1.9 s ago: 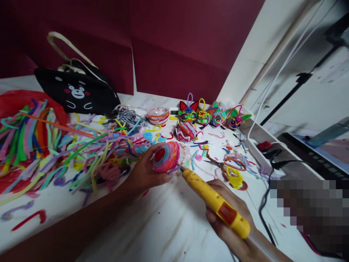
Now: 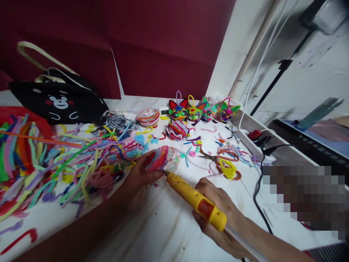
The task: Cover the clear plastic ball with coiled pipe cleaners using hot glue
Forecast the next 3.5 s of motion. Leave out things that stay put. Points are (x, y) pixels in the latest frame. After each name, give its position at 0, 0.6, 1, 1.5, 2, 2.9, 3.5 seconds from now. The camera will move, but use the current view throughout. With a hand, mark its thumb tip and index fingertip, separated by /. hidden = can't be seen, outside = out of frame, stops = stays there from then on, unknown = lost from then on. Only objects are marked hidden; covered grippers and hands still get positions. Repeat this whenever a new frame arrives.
yellow hot glue gun: (196, 200) (200, 197) (200, 196) (201, 196) (202, 196) (201, 203) (200, 205)
right hand: (200, 210)/(197, 210) (202, 204)/(199, 205) (201, 206)/(199, 205) (203, 203)/(199, 204) (202, 201)/(200, 202) (199, 206)/(197, 205) (197, 219)/(197, 212)

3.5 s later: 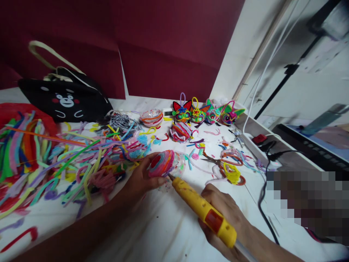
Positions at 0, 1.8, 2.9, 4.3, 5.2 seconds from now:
clear plastic ball with coiled pipe cleaners and a red centre: (164, 164) (161, 165) (166, 174) (180, 192) (177, 194)
yellow hot glue gun: (205, 210) (199, 201) stops
left hand: (168, 177)/(162, 155) (166, 182)/(157, 151) (166, 191)/(167, 159) (166, 198)/(174, 167) (164, 197)/(168, 172)
right hand: (202, 225)/(202, 217) (176, 180)/(178, 163) (179, 185)/(181, 163) (189, 225)/(190, 172) (187, 227)/(183, 175)

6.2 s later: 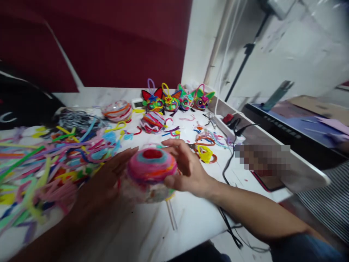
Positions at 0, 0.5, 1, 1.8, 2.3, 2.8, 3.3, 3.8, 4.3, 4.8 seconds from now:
clear plastic ball with coiled pipe cleaners and a red centre: (149, 172) (159, 157) (158, 160) (146, 180) (143, 190) (143, 191) (142, 191) (143, 187) (136, 173) (133, 171)
yellow pipe cleaner: hidden (131, 175) (129, 163) (82, 177) (82, 177) (82, 177) (82, 177) (82, 177) (82, 177) hidden
left hand: (119, 173)/(127, 151) (121, 162)/(123, 162) (124, 165)/(127, 164) (144, 201)/(139, 161) (143, 204)/(144, 168) (142, 204)/(144, 171) (141, 203)/(144, 172) (138, 196)/(141, 169) (129, 180)/(131, 159) unknown
right hand: (162, 187)/(165, 147) (172, 160)/(173, 137) (170, 164)/(172, 138) (145, 208)/(158, 158) (147, 208)/(153, 165) (147, 210)/(147, 169) (149, 205)/(148, 168) (163, 177)/(157, 182) (158, 190)/(152, 193) (154, 194)/(153, 198)

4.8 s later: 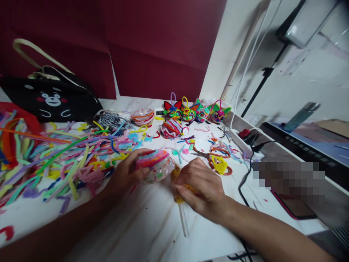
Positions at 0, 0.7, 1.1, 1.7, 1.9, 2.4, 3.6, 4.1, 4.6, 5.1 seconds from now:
clear plastic ball with coiled pipe cleaners and a red centre: (153, 165) (150, 159) (150, 159) (155, 162) stops
right hand: (176, 185)/(175, 189) (181, 174)/(177, 177) (182, 172)/(180, 176) (182, 173)/(180, 176) (181, 174)/(179, 176) (181, 174)/(178, 176) (181, 174)/(181, 178) (183, 174)/(183, 182) (181, 175)/(181, 182) (179, 176)/(182, 185)

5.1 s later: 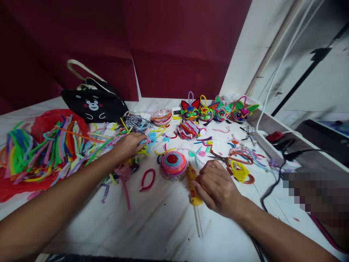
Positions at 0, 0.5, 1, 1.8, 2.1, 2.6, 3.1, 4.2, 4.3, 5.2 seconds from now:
short red pipe cleaner piece: hidden hidden hidden (142, 122) (140, 115) hidden hidden hidden hidden hidden
left hand: (146, 144)/(148, 141) (135, 128)/(139, 119) (148, 141)/(149, 142) (145, 125)/(142, 125) (143, 118)/(141, 117) (144, 136)/(145, 133) unknown
right hand: (195, 182)/(198, 190) (194, 183)/(197, 192) (193, 184)/(197, 192) (192, 185)/(196, 193) (192, 185)/(197, 194) (193, 183)/(199, 192) (192, 185)/(197, 192) (191, 186)/(191, 185) (191, 188)/(190, 182) (192, 186)/(190, 185)

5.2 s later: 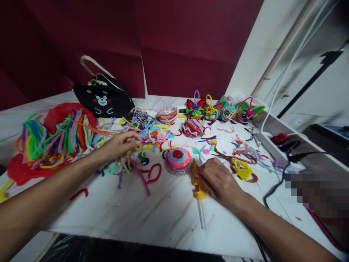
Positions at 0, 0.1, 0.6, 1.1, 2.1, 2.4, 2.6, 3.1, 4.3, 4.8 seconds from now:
yellow hot glue gun: (199, 185) (199, 185) (199, 185) (199, 185) (199, 185) (199, 185) (199, 185) (199, 185) (199, 185) (210, 181)
dark pink pipe cleaner loop: (154, 172) (154, 172) (154, 172) (156, 173) (199, 183) (194, 188) (186, 197) (180, 198) (146, 160) (146, 160)
tangle of assorted pipe cleaners: (121, 159) (120, 146) (115, 150) (122, 143) stops
left hand: (142, 144)/(141, 144) (142, 160)/(143, 159) (140, 147)/(136, 150) (156, 168)/(152, 167) (200, 183)/(191, 191) (195, 185)/(187, 190) (192, 187)/(181, 194) (189, 188)/(180, 195) (183, 170)/(179, 149) (185, 167)/(177, 144)
right hand: (198, 179)/(196, 178) (198, 177)/(195, 179) (198, 178)/(194, 179) (199, 177)/(196, 178) (200, 187)/(194, 183) (199, 189)/(193, 189) (199, 184)/(194, 186) (217, 159)/(213, 159) (215, 160)/(208, 156) (207, 191)/(203, 174)

